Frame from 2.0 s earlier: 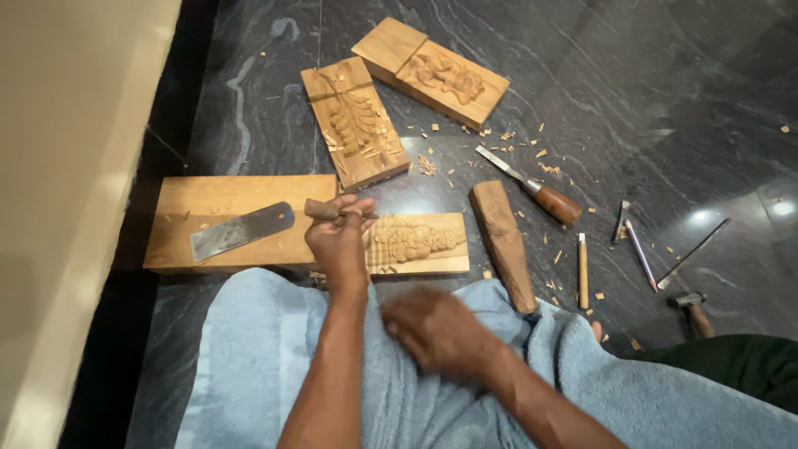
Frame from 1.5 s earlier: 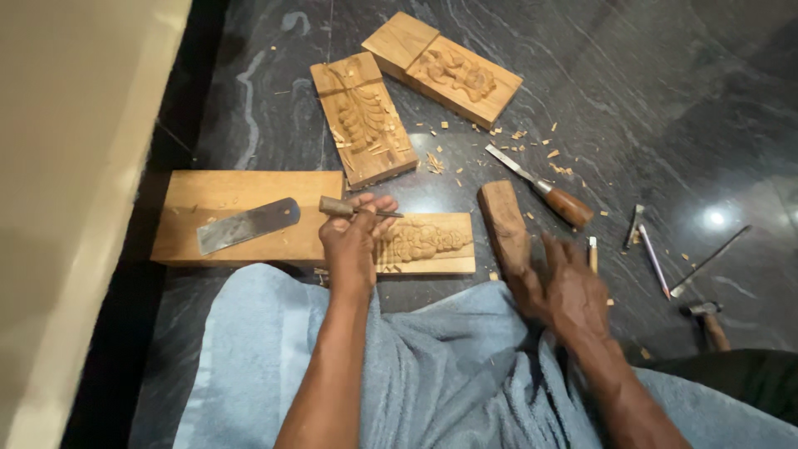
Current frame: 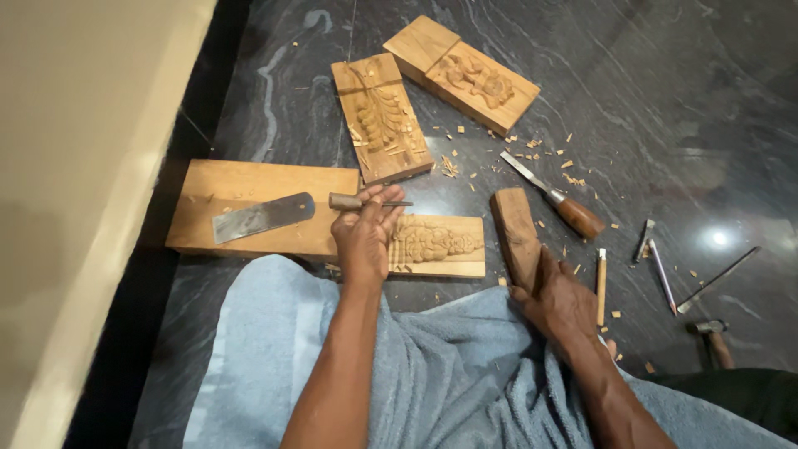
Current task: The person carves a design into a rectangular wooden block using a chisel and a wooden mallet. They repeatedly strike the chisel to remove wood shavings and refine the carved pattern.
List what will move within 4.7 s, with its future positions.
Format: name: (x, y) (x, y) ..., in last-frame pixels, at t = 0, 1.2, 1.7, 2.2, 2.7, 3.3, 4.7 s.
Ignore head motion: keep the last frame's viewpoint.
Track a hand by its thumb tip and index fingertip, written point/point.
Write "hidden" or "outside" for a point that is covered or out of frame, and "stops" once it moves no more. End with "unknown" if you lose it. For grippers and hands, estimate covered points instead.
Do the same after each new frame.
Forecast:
small carving chisel with wooden handle: (362, 202) (399, 206) (396, 177) (478, 209) (467, 226) (467, 227) (465, 218)
wooden mallet: (519, 239) (520, 241) (519, 238) (520, 236) (521, 226) (521, 227) (536, 215)
left hand: (377, 197)/(377, 188) (411, 204)/(407, 177) (421, 178)/(410, 167) (488, 205)/(485, 171) (500, 226)/(504, 201) (502, 224)/(502, 200) (492, 216)/(498, 207)
right hand: (513, 292)/(546, 244) (515, 292)/(544, 255) (513, 290)/(541, 253) (513, 290)/(537, 249) (518, 282)/(538, 248) (518, 280)/(536, 251) (526, 270)/(550, 251)

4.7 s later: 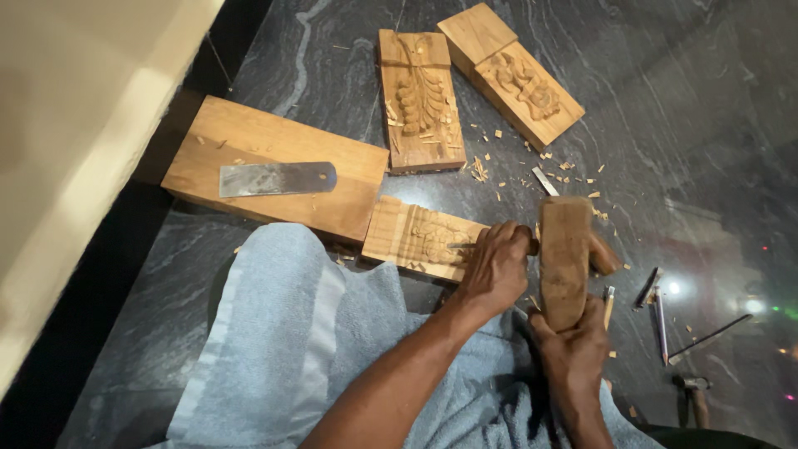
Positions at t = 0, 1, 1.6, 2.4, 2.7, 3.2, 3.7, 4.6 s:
wooden mallet: (565, 263) (599, 264) (584, 263) (572, 261) (589, 255) (559, 255) (603, 252) (568, 258)
left hand: (516, 251)/(526, 244) (519, 249)/(529, 243) (522, 248)/(529, 241) (517, 245)/(524, 234) (513, 242)/(522, 235) (513, 233)/(518, 225) (527, 257)/(537, 252) (521, 253)/(531, 247)
right hand: (536, 312)/(563, 300) (546, 305)/(583, 305) (545, 312)/(577, 283) (544, 305)/(589, 265) (547, 297)/(602, 267) (540, 306)/(600, 256) (554, 296)/(601, 265) (540, 308)/(589, 261)

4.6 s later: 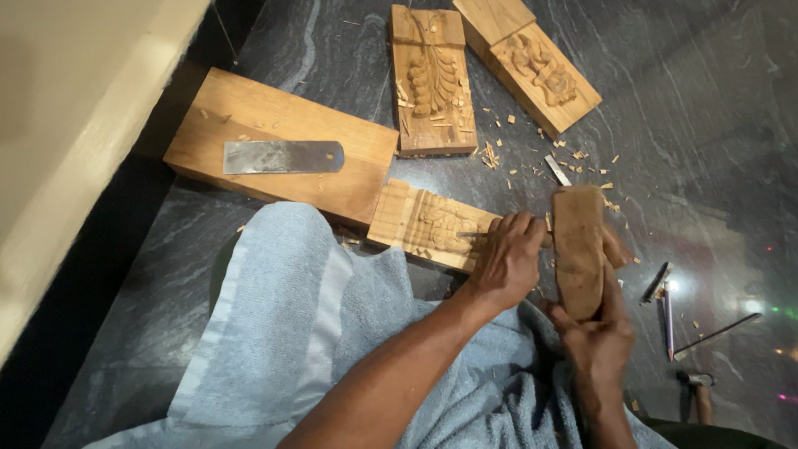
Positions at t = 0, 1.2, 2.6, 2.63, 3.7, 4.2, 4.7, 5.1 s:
wooden mallet: (579, 253) (592, 253) (618, 250) (618, 250) (589, 254) (588, 253) (609, 248) (621, 251)
right hand: (547, 303)/(601, 257) (549, 301)/(615, 259) (566, 293)/(612, 263) (565, 294)/(611, 264) (550, 301)/(605, 263) (546, 295)/(618, 261) (559, 293)/(626, 259) (565, 295)/(623, 262)

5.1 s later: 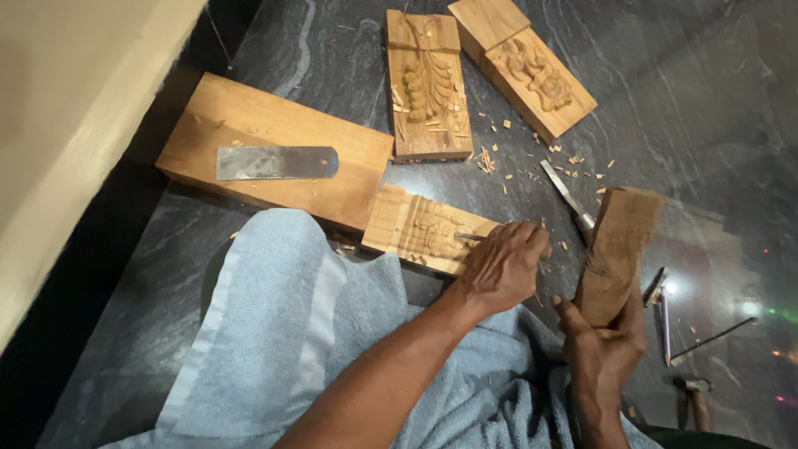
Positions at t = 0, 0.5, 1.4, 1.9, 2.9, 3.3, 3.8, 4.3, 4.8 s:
small carving chisel with wooden handle: (496, 242) (495, 238) (494, 237) (494, 235) (492, 232) (492, 231) (527, 256) (496, 240) (496, 239)
wooden mallet: (617, 257) (612, 256) (596, 258) (575, 254) (595, 251) (595, 251) (633, 254) (617, 255) (614, 254)
left hand: (529, 257)/(540, 251) (524, 249)/(539, 244) (523, 248)/(537, 243) (524, 243)/(537, 236) (518, 237)/(530, 233) (516, 239)/(528, 234) (549, 256)/(567, 248) (527, 251)/(539, 243) (524, 248)/(537, 242)
right hand: (560, 300)/(618, 268) (557, 299)/(621, 263) (546, 303)/(595, 274) (545, 306)/(580, 264) (549, 296)/(606, 261) (549, 299)/(600, 265) (574, 293)/(622, 268) (566, 298)/(610, 268) (561, 298)/(612, 266)

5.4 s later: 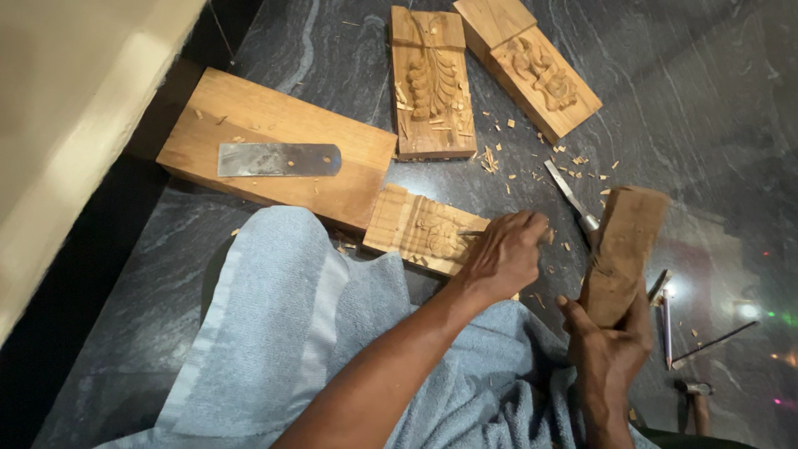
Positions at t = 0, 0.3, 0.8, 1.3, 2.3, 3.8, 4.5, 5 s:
wooden mallet: (622, 257) (579, 257) (586, 258) (608, 257) (616, 258) (572, 266) (574, 267) (580, 266)
left hand: (526, 242)/(538, 237) (527, 244)/(541, 237) (525, 243)/(540, 228) (519, 240)/(535, 235) (528, 253)/(544, 247) (515, 251)/(526, 248) (511, 255)/(520, 251) (517, 258)/(526, 256)
right hand: (564, 302)/(617, 271) (547, 307)/(594, 265) (545, 302)/(592, 268) (555, 302)/(621, 263) (561, 301)/(628, 266) (530, 309)/(579, 296) (529, 306)/(579, 302) (535, 302)/(579, 301)

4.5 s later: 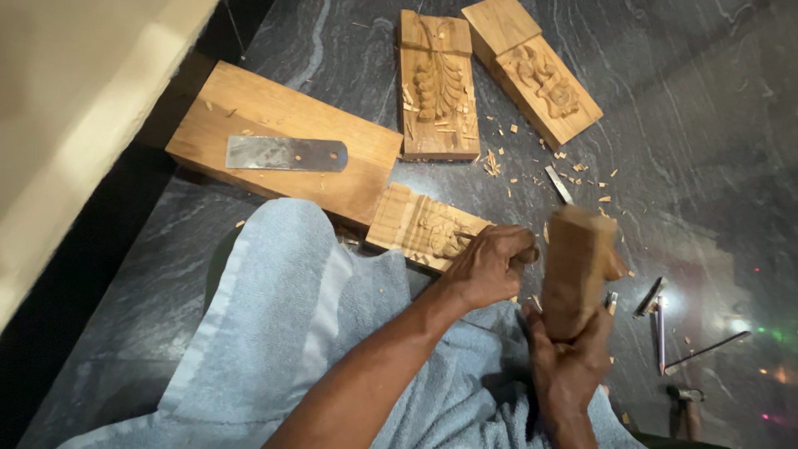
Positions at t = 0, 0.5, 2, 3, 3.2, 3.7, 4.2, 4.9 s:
small carving chisel with wooden handle: (497, 244) (497, 246) (505, 227) (500, 223) (517, 246) (502, 242) stops
wooden mallet: (576, 274) (582, 273) (589, 237) (621, 224) (640, 263) (635, 279) (612, 278) (575, 279)
left hand: (514, 260)/(524, 257) (520, 263)/(529, 261) (527, 231)/(538, 222) (532, 225)/(542, 216) (552, 253)/(564, 247) (535, 253)/(545, 245) stops
right hand: (530, 311)/(580, 309) (536, 308)/(579, 308) (550, 291)/(612, 244) (576, 268)/(621, 238) (588, 309)/(625, 283) (579, 327)/(612, 319) (570, 329)/(600, 303) (542, 331)/(578, 291)

